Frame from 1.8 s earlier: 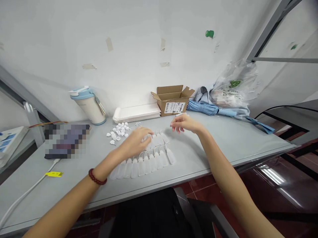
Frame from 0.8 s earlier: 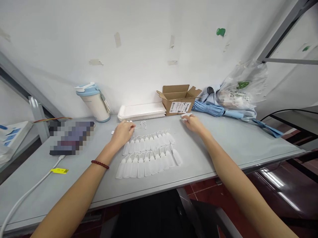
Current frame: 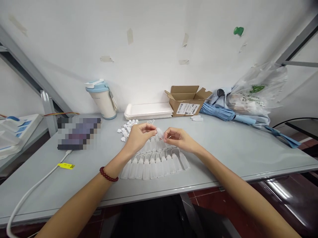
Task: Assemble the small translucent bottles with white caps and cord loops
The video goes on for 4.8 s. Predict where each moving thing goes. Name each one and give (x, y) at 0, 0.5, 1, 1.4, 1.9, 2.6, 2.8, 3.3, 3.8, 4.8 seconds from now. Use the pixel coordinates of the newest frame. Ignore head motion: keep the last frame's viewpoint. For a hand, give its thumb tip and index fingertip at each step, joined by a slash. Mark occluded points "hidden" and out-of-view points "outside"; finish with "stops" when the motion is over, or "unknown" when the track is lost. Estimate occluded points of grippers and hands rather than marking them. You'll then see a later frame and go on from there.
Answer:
small translucent bottle: (160, 134) (161, 134) (163, 134) (163, 135) (165, 135) (169, 134) (173, 138) (192, 158) (188, 159) (187, 161)
thin white cord loop: (153, 124) (157, 123) (157, 122) (160, 124) (161, 123) (166, 127) hidden hidden hidden (181, 148)
left hand: (158, 132)/(157, 130) (158, 130)/(158, 129) (160, 131)/(160, 130) (161, 132)/(162, 131) (162, 132)/(163, 131) (169, 141)/(170, 129) (175, 144)/(176, 133) (196, 168)/(190, 156) (191, 167)/(186, 159) unknown
right hand: (164, 141)/(165, 141) (165, 140)/(167, 140) (165, 141)/(169, 138) (166, 143)/(170, 141) (167, 141)/(167, 132) (168, 137)/(169, 129) (174, 140)/(172, 134) (191, 152)/(193, 155) (190, 160)/(191, 158) unknown

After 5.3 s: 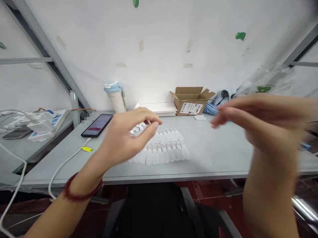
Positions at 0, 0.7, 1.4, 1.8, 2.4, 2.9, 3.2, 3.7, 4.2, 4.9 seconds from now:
small translucent bottle: (200, 118) (201, 117) (199, 117) (169, 124) (168, 126) (168, 127) (168, 128) (171, 131) (174, 125) (181, 126)
thin white cord loop: (154, 120) (154, 121) (159, 120) (166, 124) (159, 120) (163, 124) (161, 126) (164, 126) (172, 120) hidden
left hand: (151, 126)/(157, 125) (147, 120)/(154, 119) (155, 118)/(156, 115) (163, 120)/(164, 119) (164, 121)/(166, 122) (166, 122)/(167, 122) (166, 123)/(169, 125) (169, 126)/(168, 129) (174, 128)/(177, 119) (183, 128)/(185, 122)

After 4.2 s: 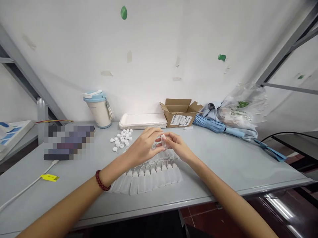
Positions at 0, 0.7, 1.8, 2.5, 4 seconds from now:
small translucent bottle: (163, 142) (171, 141) (172, 149) (173, 151) hidden
small translucent bottle: (188, 128) (188, 128) (188, 128) (184, 130) (155, 137)
thin white cord loop: (162, 135) hidden hidden (169, 140) hidden
left hand: (164, 148)/(166, 136) (174, 145)/(175, 138) (176, 157)/(176, 149) (145, 134)/(147, 133) (142, 131)/(142, 131)
right hand: (163, 136)/(160, 137) (173, 135)/(173, 141) (176, 147)/(178, 150) (183, 132)/(180, 131) (154, 138)/(150, 134)

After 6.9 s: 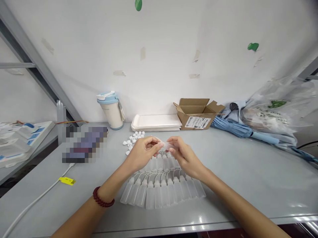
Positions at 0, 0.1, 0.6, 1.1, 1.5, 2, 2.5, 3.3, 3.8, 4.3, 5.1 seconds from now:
small translucent bottle: (169, 145) (170, 146) (171, 149) (172, 145) (170, 144) (172, 145) (173, 148) (172, 146) (171, 146) (186, 129) (184, 136)
white nozzle cap: (162, 144) (163, 145) (164, 147) (164, 144) (164, 144) (165, 145) (167, 148) (163, 146) (165, 146) (180, 128) (179, 136)
left hand: (165, 144)/(164, 148) (166, 145)/(165, 148) (167, 145)/(164, 155) (165, 144)/(165, 152) (166, 142)/(165, 153) (168, 148)/(168, 148) (168, 149)/(165, 156) (165, 142)/(162, 159) (166, 146)/(164, 156) (149, 144)/(152, 143) (150, 143)/(152, 142)
right hand: (171, 148)/(167, 144) (171, 146)/(169, 143) (172, 142)/(170, 142) (170, 144)/(171, 145) (173, 140)/(172, 144) (174, 141)/(173, 146) (174, 142)/(173, 148) (172, 147)/(170, 144) (174, 143)/(171, 146) (190, 130)/(187, 128) (190, 141)/(196, 149)

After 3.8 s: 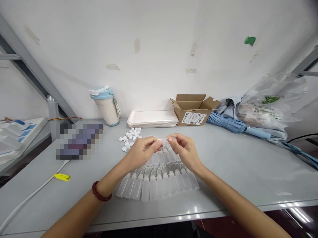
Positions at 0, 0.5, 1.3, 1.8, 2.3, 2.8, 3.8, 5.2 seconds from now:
small translucent bottle: hidden (187, 154) (187, 154) (187, 153) (188, 152) (179, 135) (166, 146) (171, 143)
small translucent bottle: (166, 141) (182, 125) (180, 131) stops
thin white cord loop: hidden (181, 142) (181, 142) (183, 143) (183, 141) (180, 122) (158, 132) (154, 131)
white nozzle cap: (160, 141) (176, 123) (175, 131) stops
white nozzle cap: hidden hidden (145, 138) (146, 137) (147, 136) (154, 137) (159, 141) (162, 138)
left hand: (161, 141)/(160, 151) (145, 140)/(148, 138) (146, 138)/(148, 137) (148, 138)/(148, 137) (148, 137)/(149, 136) (156, 137)/(155, 136) (160, 139)/(158, 138) (157, 133)/(154, 142)
right hand: (169, 138)/(166, 141) (186, 125)/(183, 123) (186, 136)/(192, 144) (184, 152)/(195, 157) (187, 151)/(196, 154) (179, 134)/(181, 134) (163, 148)/(163, 143) (166, 143)/(167, 141)

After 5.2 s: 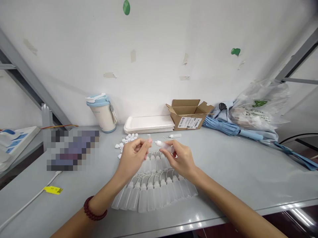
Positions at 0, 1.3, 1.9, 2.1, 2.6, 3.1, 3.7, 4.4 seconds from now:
thin white cord loop: (150, 137) (149, 149) (148, 150) (148, 151) (147, 152) (151, 151) (157, 155) (152, 154)
white nozzle cap: (159, 143) (157, 147) (156, 146) (155, 148) (158, 148) (159, 149) (160, 154) (161, 152)
left hand: (153, 139)/(150, 148) (158, 151)/(160, 146) (157, 144)/(154, 157) (156, 143)/(153, 158) (159, 148)/(158, 154) (161, 149)/(154, 163) (161, 156)/(158, 163) (162, 152)/(158, 162)
right hand: (162, 149)/(164, 147) (166, 149)/(161, 143) (164, 150)/(159, 145) (163, 151)/(157, 148) (165, 143)/(163, 152) (164, 143)/(166, 154) (164, 142)/(164, 152) (165, 142)/(162, 150)

